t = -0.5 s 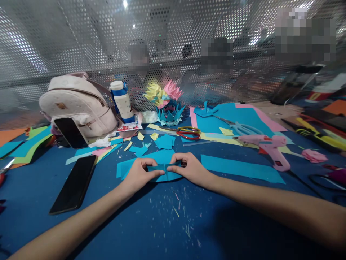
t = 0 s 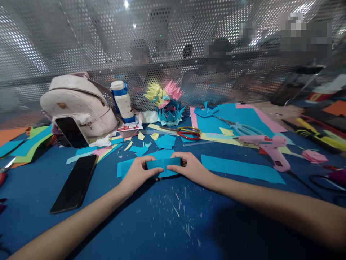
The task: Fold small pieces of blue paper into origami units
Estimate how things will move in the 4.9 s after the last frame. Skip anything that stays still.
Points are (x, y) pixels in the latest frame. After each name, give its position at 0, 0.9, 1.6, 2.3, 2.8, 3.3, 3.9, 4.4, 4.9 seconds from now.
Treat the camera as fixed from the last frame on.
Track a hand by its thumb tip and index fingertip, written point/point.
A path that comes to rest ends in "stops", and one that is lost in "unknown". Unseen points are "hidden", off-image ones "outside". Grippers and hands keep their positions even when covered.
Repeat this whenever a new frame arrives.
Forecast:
left hand: (165, 169)/(160, 170) (166, 170)/(160, 173) (165, 164)/(161, 164) (159, 157)/(164, 171) (164, 164)/(163, 175) (164, 166)/(166, 179) (163, 164)/(169, 176) (160, 160)/(162, 175) (161, 166)/(154, 162)
right hand: (166, 166)/(171, 166) (167, 167)/(174, 169) (168, 166)/(172, 162) (167, 167)/(162, 169) (166, 166)/(169, 165) (167, 165)/(171, 168) (166, 164)/(177, 171) (166, 166)/(172, 169) (168, 164)/(168, 170)

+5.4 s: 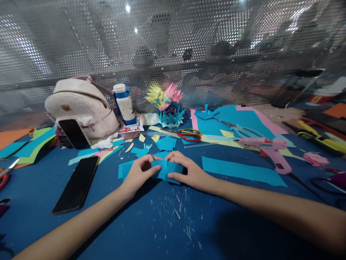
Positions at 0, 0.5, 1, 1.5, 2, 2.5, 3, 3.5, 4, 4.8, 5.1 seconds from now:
left hand: (161, 165)/(152, 168) (167, 174)/(164, 172) (168, 174)/(165, 172) (168, 175)/(165, 173) (168, 175)/(165, 173) (168, 174)/(165, 173) (167, 174)/(160, 178) (166, 173)/(160, 176) (167, 173)/(164, 173) (168, 172)/(165, 172) (168, 173)/(166, 171)
right hand: (167, 176)/(168, 171) (168, 174)/(167, 175) (168, 175)/(169, 177) (167, 176)/(172, 178) (167, 177)/(173, 179) (167, 176)/(172, 178) (167, 172)/(171, 174) stops

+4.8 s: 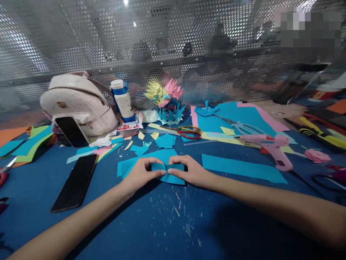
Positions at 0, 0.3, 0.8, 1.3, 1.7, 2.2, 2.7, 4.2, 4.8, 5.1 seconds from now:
small blue paper piece: (167, 175) (167, 175) (168, 174) (168, 161) (170, 169) (167, 180) (167, 178) (168, 176) (166, 171) (165, 170)
left hand: (168, 170)/(165, 170) (168, 171)/(166, 169) (167, 170)/(165, 168) (169, 172)/(161, 170) (166, 167)/(166, 165) (165, 170)/(163, 164) (164, 171)/(164, 170) (164, 170)/(163, 172) (163, 167)/(156, 169) (163, 167)/(158, 167)
right hand: (167, 170)/(171, 172) (167, 169)/(171, 172) (167, 168)/(170, 171) (168, 165)/(167, 162) (176, 153)/(168, 158) (167, 174)/(165, 170) (167, 170)/(166, 171) (166, 166)/(170, 168) (167, 164)/(174, 166) (167, 161)/(173, 163)

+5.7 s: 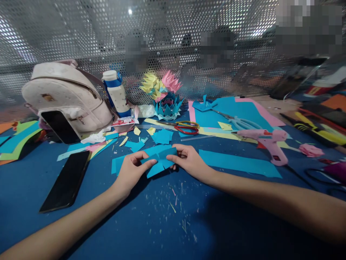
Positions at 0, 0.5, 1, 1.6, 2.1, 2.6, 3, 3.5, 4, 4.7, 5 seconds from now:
small blue paper piece: (159, 161) (159, 160) (162, 158) (162, 137) stops
small blue paper piece: hidden hidden hidden (167, 160) (166, 160) (163, 162) (163, 163) (162, 162) (162, 156) (159, 156) (158, 157)
left hand: (156, 159)/(147, 166) (153, 156)/(156, 157) (151, 158)/(155, 154) (156, 166)/(158, 151) (158, 167)/(160, 154) (156, 165)/(159, 153) (155, 165)/(159, 154) (154, 164)/(159, 156) (153, 160)/(152, 149) (155, 167)/(157, 160) (156, 168)/(159, 164)
right hand: (165, 156)/(168, 157) (165, 158)/(164, 159) (165, 157)/(169, 157) (174, 144)/(172, 127) (174, 151)/(165, 146) (165, 166)/(157, 154) (166, 168)/(157, 156) (167, 164)/(159, 158) (168, 157)/(163, 149) (173, 152)/(178, 150) (168, 155)/(169, 146)

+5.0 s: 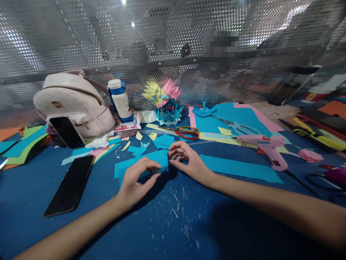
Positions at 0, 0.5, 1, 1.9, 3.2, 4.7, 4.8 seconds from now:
small blue paper piece: (159, 162) (162, 159) (163, 162) (162, 168) stops
left hand: (158, 173)/(161, 169) (159, 172)/(162, 167) (159, 169)/(159, 163) (160, 170)/(157, 167) (161, 169)/(151, 174) (161, 167)/(151, 176) (161, 166)/(152, 175)
right hand: (170, 160)/(170, 151) (168, 169)/(162, 150) (167, 167)/(162, 156) (167, 167)/(158, 162) (166, 174)/(159, 166) (164, 165)/(170, 167) (165, 160)/(169, 166)

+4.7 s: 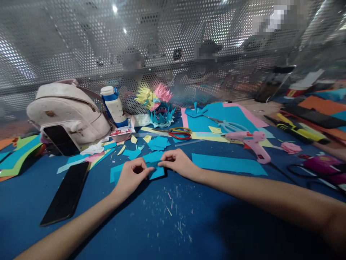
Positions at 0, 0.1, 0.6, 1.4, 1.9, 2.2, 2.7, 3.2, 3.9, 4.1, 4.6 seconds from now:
small blue paper piece: (156, 171) (157, 171) (156, 168) (155, 170) (153, 164) (154, 164) (155, 165) (158, 173) (156, 172) (155, 171) (165, 177)
right hand: (157, 165)/(163, 167) (157, 161)/(162, 166) (158, 159)/(162, 165) (156, 165)/(168, 172) (156, 168)/(167, 173) (157, 174)/(167, 173) (158, 169)/(166, 176) (159, 164)/(170, 176) (161, 165)/(157, 164) (160, 167)/(157, 163) (163, 174)/(174, 178)

